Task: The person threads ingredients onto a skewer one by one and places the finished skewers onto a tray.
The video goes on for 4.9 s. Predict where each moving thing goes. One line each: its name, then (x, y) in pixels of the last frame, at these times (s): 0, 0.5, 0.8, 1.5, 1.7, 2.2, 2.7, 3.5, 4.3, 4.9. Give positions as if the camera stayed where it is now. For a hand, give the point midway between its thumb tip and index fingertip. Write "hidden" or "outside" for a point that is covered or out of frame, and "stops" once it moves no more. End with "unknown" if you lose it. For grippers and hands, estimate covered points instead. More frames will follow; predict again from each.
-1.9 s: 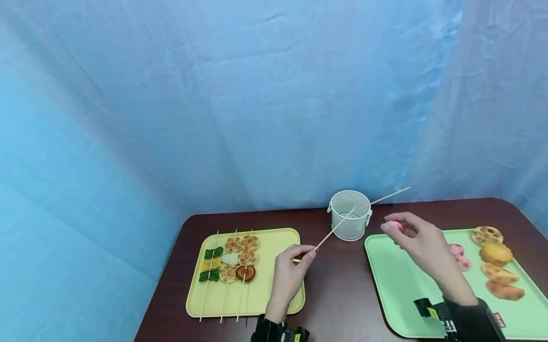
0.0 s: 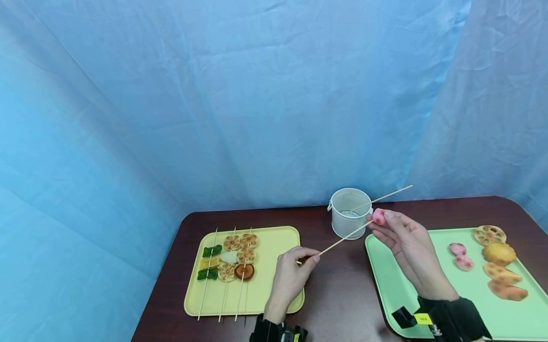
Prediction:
pink meatball: (379, 217) (376, 217) (370, 221) (346, 236) (341, 239) (334, 244) (326, 243) (322, 242) stops
left hand: (320, 254) (323, 254) (327, 257) (334, 257) (334, 256) (333, 255) (325, 252) (320, 251) stops
right hand: (383, 215) (379, 215) (371, 219) (346, 233) (340, 237) (333, 243) (357, 230) (452, 241) (468, 262) (457, 253)

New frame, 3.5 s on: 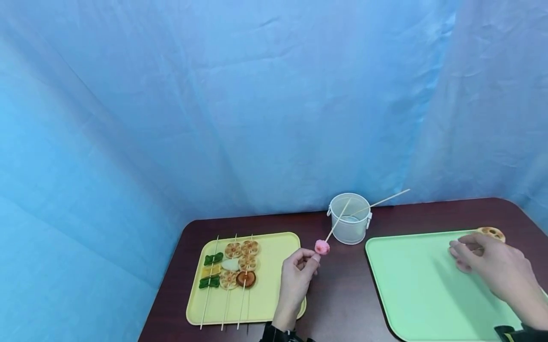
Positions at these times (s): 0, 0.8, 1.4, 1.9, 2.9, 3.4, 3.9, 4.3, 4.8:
pink meatball: (322, 247) (321, 246) (320, 247) (322, 247) (327, 253) (328, 256) (328, 256) (328, 256) (330, 252)
pink meatball: (463, 266) (464, 262) (461, 261) (424, 238) (384, 212) (378, 214) (379, 213) (377, 214) (372, 221)
right hand: (451, 243) (468, 263) (456, 255) (422, 235) (388, 211) (383, 213) (383, 213) (381, 212) (373, 216)

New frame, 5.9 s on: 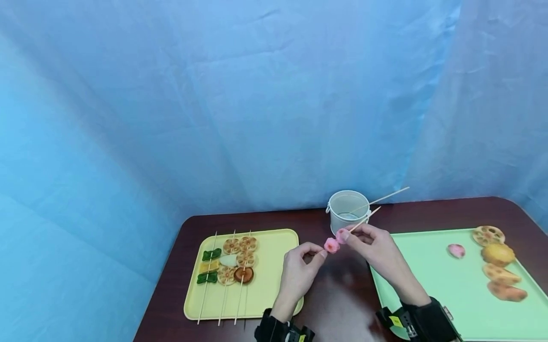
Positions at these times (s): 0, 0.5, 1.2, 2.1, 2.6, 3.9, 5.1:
wooden skewer: (328, 248) (325, 253) (322, 256) (329, 256) (325, 255) (330, 259) (331, 258)
pink meatball: (331, 245) (328, 250) (325, 253) (331, 253) (328, 252) (333, 255) (335, 256)
pink meatball: (342, 236) (340, 242) (337, 245) (342, 245) (340, 243) (346, 248) (346, 248)
pink meatball: (456, 251) hidden hidden (424, 224) (401, 219) (390, 219) (374, 228)
right hand: (344, 233) (415, 222) (449, 246) (421, 219) (402, 213) (392, 215) (373, 224)

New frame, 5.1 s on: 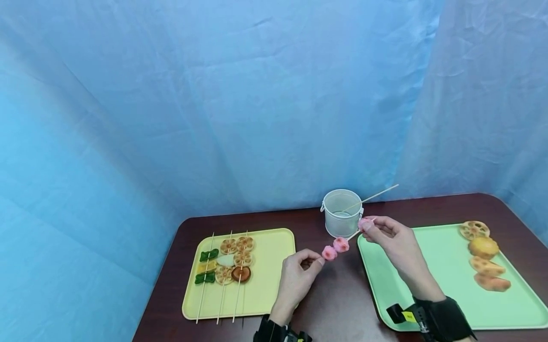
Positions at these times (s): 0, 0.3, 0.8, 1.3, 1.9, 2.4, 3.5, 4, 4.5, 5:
wooden skewer: (326, 256) (325, 256) (326, 256) (330, 259) (299, 257) (261, 272) (257, 273) stops
pink meatball: (330, 253) (328, 252) (329, 252) (332, 255) (300, 251) (261, 267) (256, 270) stops
pink meatball: (341, 245) (340, 245) (341, 243) (341, 245) (303, 238) (263, 254) (258, 259) stops
pink meatball: (366, 225) (364, 226) (354, 232) (352, 231) (308, 223) (265, 240) (260, 246) stops
left hand: (325, 259) (324, 259) (325, 258) (328, 263) (300, 263) (265, 277) (260, 274) (293, 245) (297, 249) (298, 252)
right hand: (365, 221) (362, 224) (353, 230) (353, 228) (379, 216) (379, 216) (374, 218) (376, 218) (393, 199) (386, 191)

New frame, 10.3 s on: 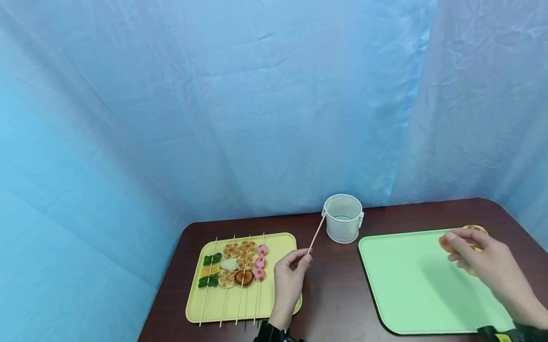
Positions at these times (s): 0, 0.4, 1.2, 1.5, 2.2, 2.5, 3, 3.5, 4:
wooden skewer: (311, 247) (312, 250) (327, 261) (328, 264) (330, 264) (331, 263) (335, 266) stops
orange-brown toy chicken wing: (447, 242) (408, 232) (380, 225) (378, 224) (374, 224) (371, 226) (359, 235) (344, 247) (337, 253)
left hand: (312, 252) (310, 255) (323, 265) (324, 268) (325, 269) (328, 266) (333, 271) (333, 271) (336, 266)
right hand: (446, 235) (412, 227) (383, 220) (382, 221) (379, 223) (373, 227) (361, 235) (344, 246) (336, 253)

